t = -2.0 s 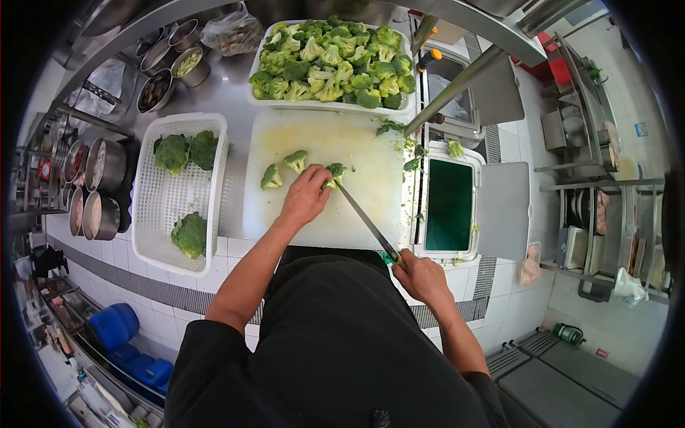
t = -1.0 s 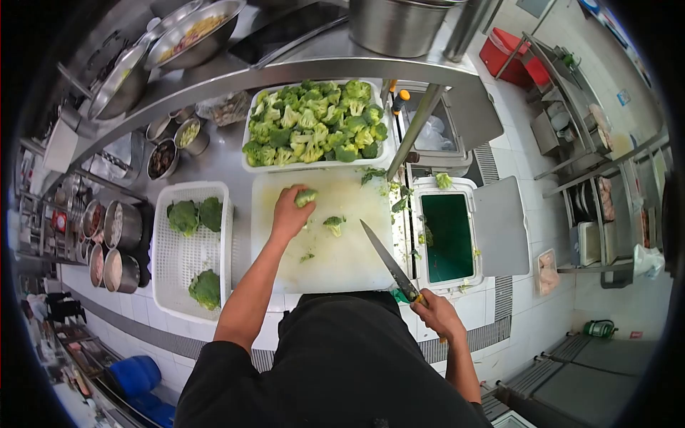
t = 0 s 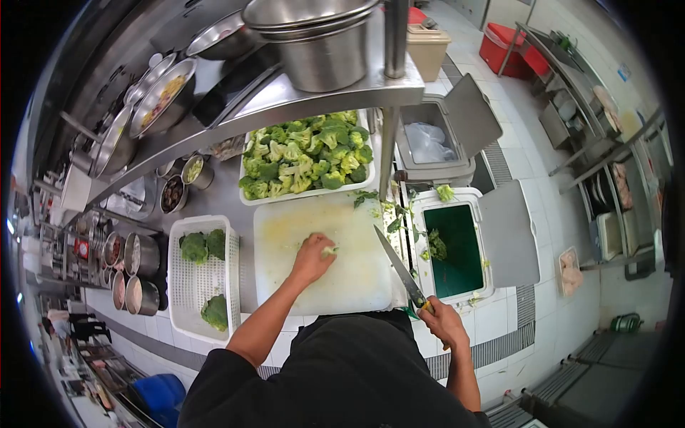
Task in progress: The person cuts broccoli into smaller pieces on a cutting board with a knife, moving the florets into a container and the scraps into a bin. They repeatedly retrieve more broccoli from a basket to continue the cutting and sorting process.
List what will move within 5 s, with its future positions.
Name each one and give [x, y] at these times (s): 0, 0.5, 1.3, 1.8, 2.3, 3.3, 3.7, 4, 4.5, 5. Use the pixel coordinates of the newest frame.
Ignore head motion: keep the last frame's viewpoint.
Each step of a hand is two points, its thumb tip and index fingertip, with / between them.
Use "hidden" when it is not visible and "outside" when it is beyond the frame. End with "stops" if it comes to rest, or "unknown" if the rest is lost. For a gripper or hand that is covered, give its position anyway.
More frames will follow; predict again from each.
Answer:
knife with yellow handle: [405, 276] [391, 272] [285, 304] [402, 258] [352, 264] [288, 247] [293, 240] [287, 252] [295, 228] [296, 232]
broccoli head: [194, 247] [194, 247] [194, 247] [192, 245] [235, 254] [295, 272] [293, 270] [288, 270] [293, 265] [297, 269]
broccoli floret: [327, 249] [336, 167] hidden hidden hidden hidden hidden hidden hidden hidden
left hand: [332, 259]/[332, 245] [339, 166]/[334, 154] [213, 323]/[211, 296] [203, 254]/[190, 232] [217, 258]/[223, 243] [300, 286]/[289, 274] [289, 276]/[279, 276] [290, 277]/[280, 275] [291, 281]/[282, 262] [290, 271]/[282, 273]
right hand: [419, 312]/[426, 308] [403, 305]/[411, 299] [307, 320]/[318, 313] [405, 289]/[415, 290] [362, 300]/[371, 291] [309, 284]/[315, 272] [311, 279]/[317, 268] [304, 280]/[311, 271] [309, 265]/[318, 258] [307, 271]/[314, 263]

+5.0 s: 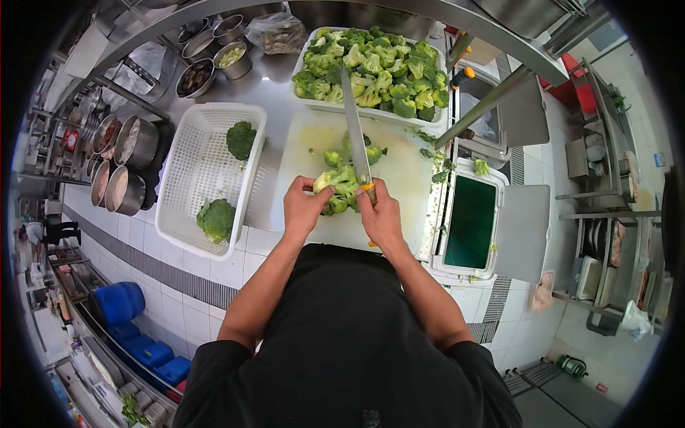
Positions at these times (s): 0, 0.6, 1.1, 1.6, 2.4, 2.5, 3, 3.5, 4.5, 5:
knife with yellow handle: [358, 146] [331, 162] [344, 148] [358, 147] [343, 172] [347, 199] [367, 218] [329, 196] [455, 226] [460, 227]
broccoli head: [340, 187] [337, 187] [333, 175] [332, 172] [329, 182] [330, 184] [334, 188] [339, 180] [333, 165] [341, 156]
pale broccoli stalk: hidden hidden hidden hidden hidden hidden hidden [322, 203] [401, 178] [401, 178]
bunch of broccoli leaves: hidden hidden hidden hidden hidden hidden hidden [365, 199] [365, 199] [399, 173]
left hand: [332, 188]/[319, 188] [331, 208]/[334, 185] [333, 192]/[322, 181] [324, 194]/[318, 179] [319, 208]/[309, 191] [324, 213]/[313, 196] [328, 215]/[321, 208] [320, 217]/[313, 211] [348, 181]/[346, 151] [386, 185]/[390, 178]
right hand: [358, 193]/[365, 186] [353, 198]/[361, 192] [359, 200]/[366, 194] [368, 181]/[374, 175] [370, 215]/[379, 208] [377, 238]/[387, 231] [398, 260]/[408, 252] [345, 222]/[353, 214] [447, 256]/[449, 257] [450, 256]/[451, 257]

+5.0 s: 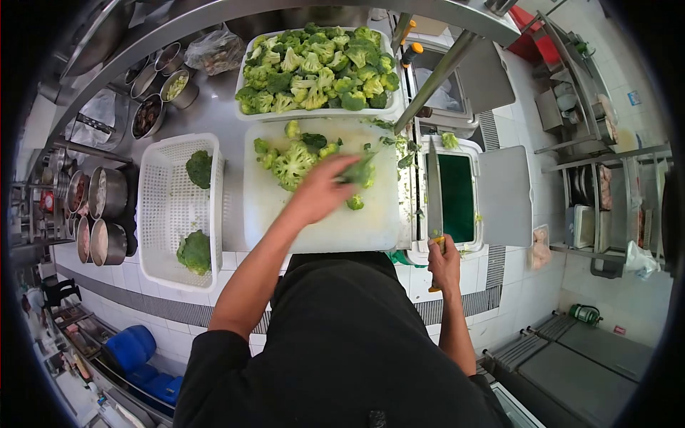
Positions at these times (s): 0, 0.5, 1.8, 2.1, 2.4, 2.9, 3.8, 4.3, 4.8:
knife with yellow handle: [436, 209] [450, 218] [406, 216] [404, 216] [405, 213] [404, 223] [409, 229] [402, 218] [406, 214]
leafy broccoli floret: [329, 151] [329, 151] [356, 150] [359, 138] [360, 146] [366, 159] [362, 154] [366, 155] [359, 147]
left hand: [345, 187]/[348, 178] [317, 141]/[318, 131] [349, 149]/[352, 135] [359, 148]/[354, 124] [361, 156]/[360, 140] [366, 172]/[370, 147] [362, 159]/[362, 146] [365, 160]/[370, 148] [356, 149]/[362, 137]
right hand: [431, 240]/[432, 240] [442, 249]/[442, 249] [412, 249]/[419, 247] [411, 251]/[418, 247] [414, 249]/[420, 245] [416, 260]/[422, 257] [426, 262]/[433, 262] [420, 255]/[430, 251] [420, 251]/[429, 249]

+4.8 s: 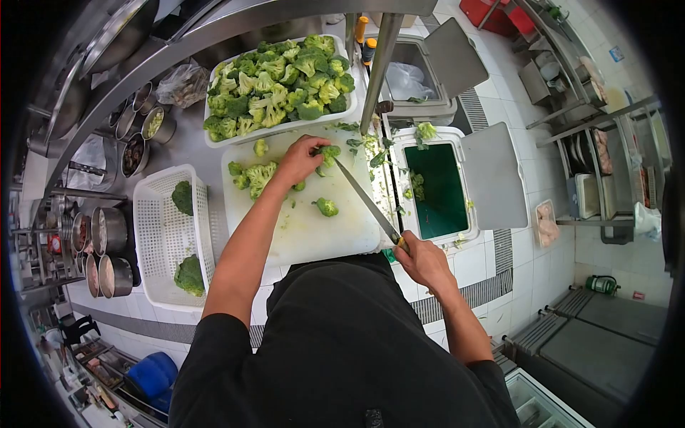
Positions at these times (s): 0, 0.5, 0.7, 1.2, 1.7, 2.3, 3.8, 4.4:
leafy broccoli floret: [327, 154] [327, 154] [331, 152] [333, 153] [260, 72] hidden hidden hidden
broccoli floret: [326, 207] [326, 207] [326, 207] [326, 207] [326, 207] [326, 207] [326, 207] [303, 97]
left hand: [321, 157]/[327, 143] [320, 160]/[326, 147] [322, 160]/[330, 145] [328, 162]/[338, 146] [269, 73]/[261, 59] [250, 186]/[248, 165] [297, 180]/[306, 176] [305, 104]/[308, 82]

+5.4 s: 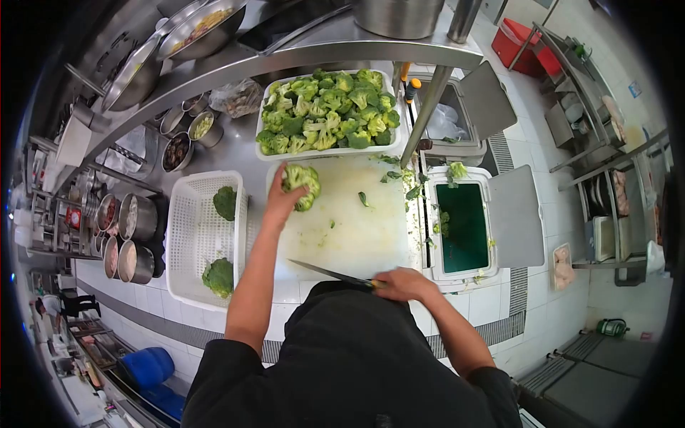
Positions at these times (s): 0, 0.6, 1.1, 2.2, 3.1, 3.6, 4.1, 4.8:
knife with yellow handle: [345, 277] [430, 234] [387, 234] [375, 246] [365, 238] [366, 251] [365, 237] [363, 246]
broccoli head: [301, 185] [325, 213] [333, 205] [336, 208] hidden hidden hidden hidden
broccoli half: hidden hidden hidden hidden [317, 208] [318, 210] [297, 206] [314, 200]
left hand: [309, 188]/[287, 162] [330, 221]/[316, 194] [333, 223]/[323, 198] [337, 220]/[329, 200] [312, 222]/[316, 196] [317, 223]/[312, 199] [297, 214]/[291, 195] [310, 211]/[307, 187]
right hand: [376, 293]/[379, 285] [432, 263]/[439, 265] [399, 265]/[408, 262] [399, 284]/[409, 278] [385, 266]/[394, 261] [389, 282]/[398, 276] [386, 264]/[394, 261] [389, 274]/[397, 268]

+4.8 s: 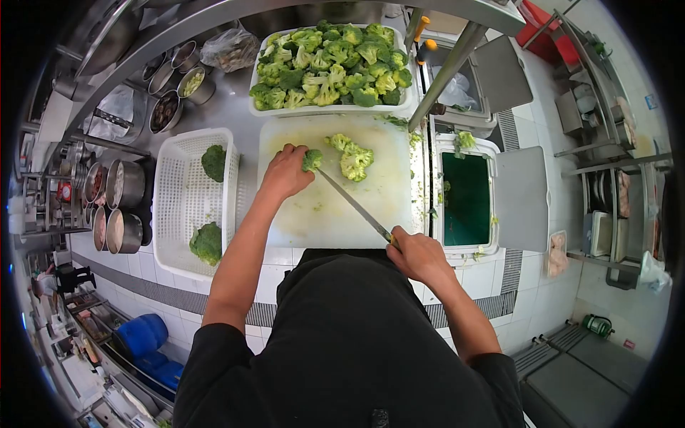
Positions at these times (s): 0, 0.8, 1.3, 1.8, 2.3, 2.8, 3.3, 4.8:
knife with yellow handle: [364, 214] [356, 219] [347, 211] [353, 215] [346, 213] [349, 210] [382, 213] [433, 228]
broccoli half: [311, 160] [297, 171] [297, 172] [296, 172] [294, 175] [277, 185] [330, 152] hidden
left hand: [306, 173]/[304, 146] [290, 186]/[291, 160] [286, 187]/[291, 160] [291, 176]/[291, 160] [293, 180]/[288, 166] [279, 191]/[277, 172] [322, 166]/[334, 137] [281, 44]/[278, 40]
right hand: [391, 247]/[400, 241] [386, 248]/[395, 243] [374, 234]/[383, 229] [382, 248]/[392, 240] [373, 245]/[381, 238] [376, 235]/[385, 229] [405, 254]/[413, 246] [437, 272]/[446, 270]

